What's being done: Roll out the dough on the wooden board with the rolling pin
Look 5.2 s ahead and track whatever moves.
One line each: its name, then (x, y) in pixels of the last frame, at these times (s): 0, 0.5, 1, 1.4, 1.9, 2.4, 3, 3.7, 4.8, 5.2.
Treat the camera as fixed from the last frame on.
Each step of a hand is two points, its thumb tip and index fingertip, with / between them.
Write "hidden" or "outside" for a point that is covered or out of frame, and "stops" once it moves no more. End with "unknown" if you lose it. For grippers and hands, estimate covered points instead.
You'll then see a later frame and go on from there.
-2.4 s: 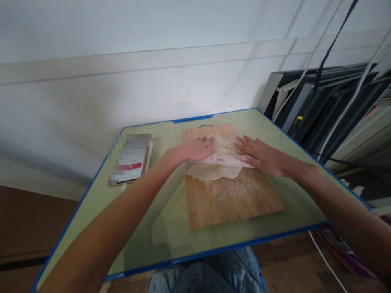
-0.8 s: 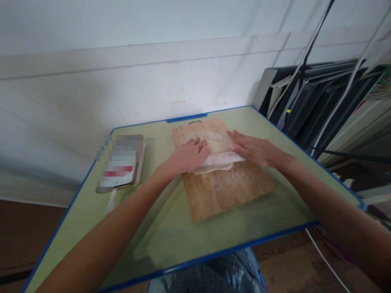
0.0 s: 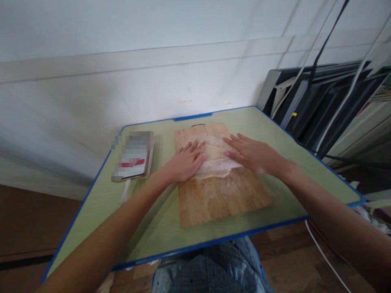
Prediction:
wooden rolling pin: (215, 166) (216, 168) (218, 173) (217, 170) (219, 172) (215, 169) (217, 166) (213, 172) (217, 173) (217, 165)
left hand: (204, 155)/(204, 145) (206, 159)/(204, 146) (209, 168)/(206, 151) (210, 162)/(207, 145) (212, 166)/(207, 149) (207, 152)/(203, 139) (205, 138)/(204, 133) (210, 153)/(206, 142) (204, 172)/(204, 165) (203, 150)/(207, 146)
right hand: (224, 155)/(219, 144) (226, 159)/(222, 145) (228, 168)/(220, 149) (227, 165)/(223, 145) (227, 167)/(222, 147) (222, 160)/(218, 142) (224, 149)/(220, 139) (222, 162)/(215, 148) (233, 182)/(229, 171) (240, 166)/(232, 154)

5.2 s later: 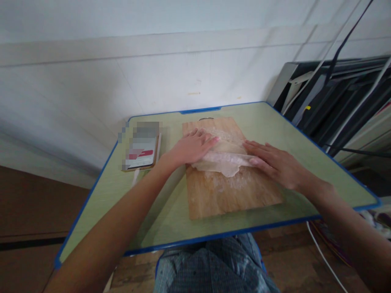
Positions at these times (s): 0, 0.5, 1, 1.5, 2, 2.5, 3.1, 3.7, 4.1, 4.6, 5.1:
wooden rolling pin: (225, 159) (225, 160) (224, 159) (224, 161) (224, 161) (225, 161) (226, 171) (224, 167) (226, 172) stops
left hand: (212, 142)/(215, 140) (213, 145)/(213, 138) (216, 142)/(211, 130) (216, 147)/(212, 135) (218, 146)/(213, 134) (217, 145)/(213, 134) (220, 160)/(213, 144) (218, 151)/(212, 139) (219, 162)/(214, 146) (219, 161)/(213, 144) (219, 162)/(213, 143)
right hand: (251, 160)/(241, 148) (248, 163)/(244, 145) (246, 161)/(243, 145) (241, 162)/(238, 141) (243, 160)/(237, 142) (242, 160)/(237, 142) (240, 174)/(236, 153) (240, 173)/(236, 151) (241, 181)/(235, 157) (241, 172)/(237, 152) (241, 171)/(240, 148)

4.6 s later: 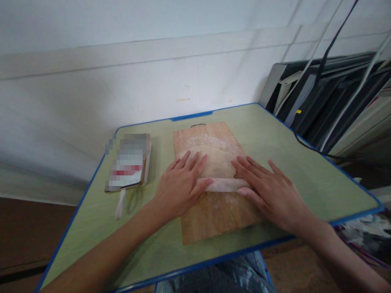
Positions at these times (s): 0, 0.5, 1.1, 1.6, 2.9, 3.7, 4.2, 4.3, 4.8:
wooden rolling pin: (220, 185) (220, 185) (221, 185) (218, 186) (218, 181) (216, 172) (216, 171) (215, 174) (217, 180)
left hand: (212, 174)/(205, 154) (213, 175)/(205, 153) (213, 176)/(205, 154) (209, 172)/(203, 153) (212, 168)/(205, 151) (205, 144)/(203, 140) (207, 145)/(209, 141) (208, 146)/(206, 141) (211, 158)/(203, 147)
right hand: (236, 185)/(230, 161) (236, 185)/(233, 157) (235, 188)/(233, 159) (231, 187)/(232, 161) (232, 179)/(231, 156) (227, 166)/(228, 144) (230, 168)/(228, 147) (230, 172)/(227, 149) (228, 188)/(225, 160)

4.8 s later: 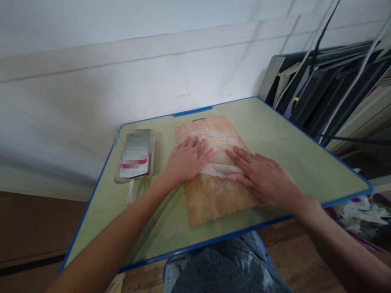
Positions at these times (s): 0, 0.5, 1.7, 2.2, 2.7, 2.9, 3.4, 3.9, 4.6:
wooden rolling pin: (219, 170) (219, 170) (218, 162) (218, 162) (216, 163) (218, 168) (217, 164) (217, 163) (217, 168)
left hand: (212, 150)/(204, 140) (212, 148)/(204, 140) (209, 136)/(206, 133) (207, 133)/(206, 131) (208, 133)/(204, 134) (208, 137)/(201, 136) (205, 137)/(205, 135) (208, 134)/(203, 135) (208, 143)/(201, 138)
right hand: (229, 176)/(226, 152) (230, 173)/(226, 149) (232, 157)/(230, 135) (233, 160)/(229, 140) (234, 162)/(229, 143) (235, 172)/(228, 150) (235, 158)/(231, 139) (234, 158)/(235, 137) (229, 171)/(233, 143)

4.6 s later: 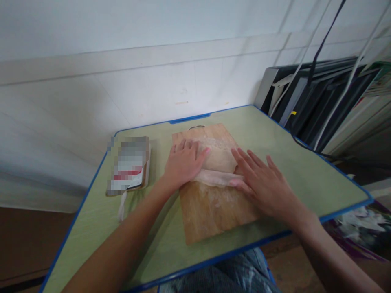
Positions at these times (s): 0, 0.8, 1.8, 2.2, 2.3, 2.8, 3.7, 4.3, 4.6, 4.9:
wooden rolling pin: (216, 178) (217, 177) (213, 176) (215, 186) (213, 179) (215, 182) (213, 175) (213, 179) (213, 173) (214, 178)
left hand: (207, 152)/(200, 146) (207, 150)/(201, 144) (206, 150)/(200, 147) (207, 163)/(199, 153) (207, 155)/(199, 149) (207, 159)/(199, 150) unknown
right hand: (230, 182)/(233, 152) (230, 177)/(232, 151) (225, 176)/(228, 150) (223, 192)/(226, 161) (224, 180)/(228, 153) (222, 188)/(226, 157) (219, 183)/(223, 154) (218, 185)/(221, 156) (220, 174)/(222, 148) (215, 198)/(219, 162)

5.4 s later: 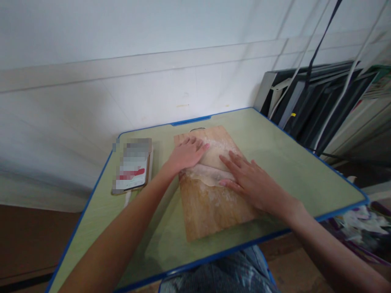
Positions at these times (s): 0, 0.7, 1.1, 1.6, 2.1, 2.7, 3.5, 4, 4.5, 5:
wooden rolling pin: (214, 173) (218, 175) (216, 173) (225, 174) (223, 177) (223, 180) (225, 184) (225, 185) (224, 184) (223, 181)
left hand: (205, 147)/(205, 144) (208, 164)/(203, 154) (205, 183)/(198, 177) (210, 167)/(205, 160) (218, 149)/(212, 143) (219, 150)/(209, 141) (219, 161)/(206, 146) (218, 161)/(206, 147) (218, 159)/(207, 149) (217, 155)/(207, 146)
right hand: (220, 180)/(220, 157) (223, 183)/(217, 156) (227, 179)/(216, 164) (244, 183)/(245, 176) (246, 191)/(236, 168) (247, 197)/(235, 170) (245, 195)/(237, 168) (245, 200)/(237, 172) (243, 194)/(238, 169) (241, 191)/(238, 167)

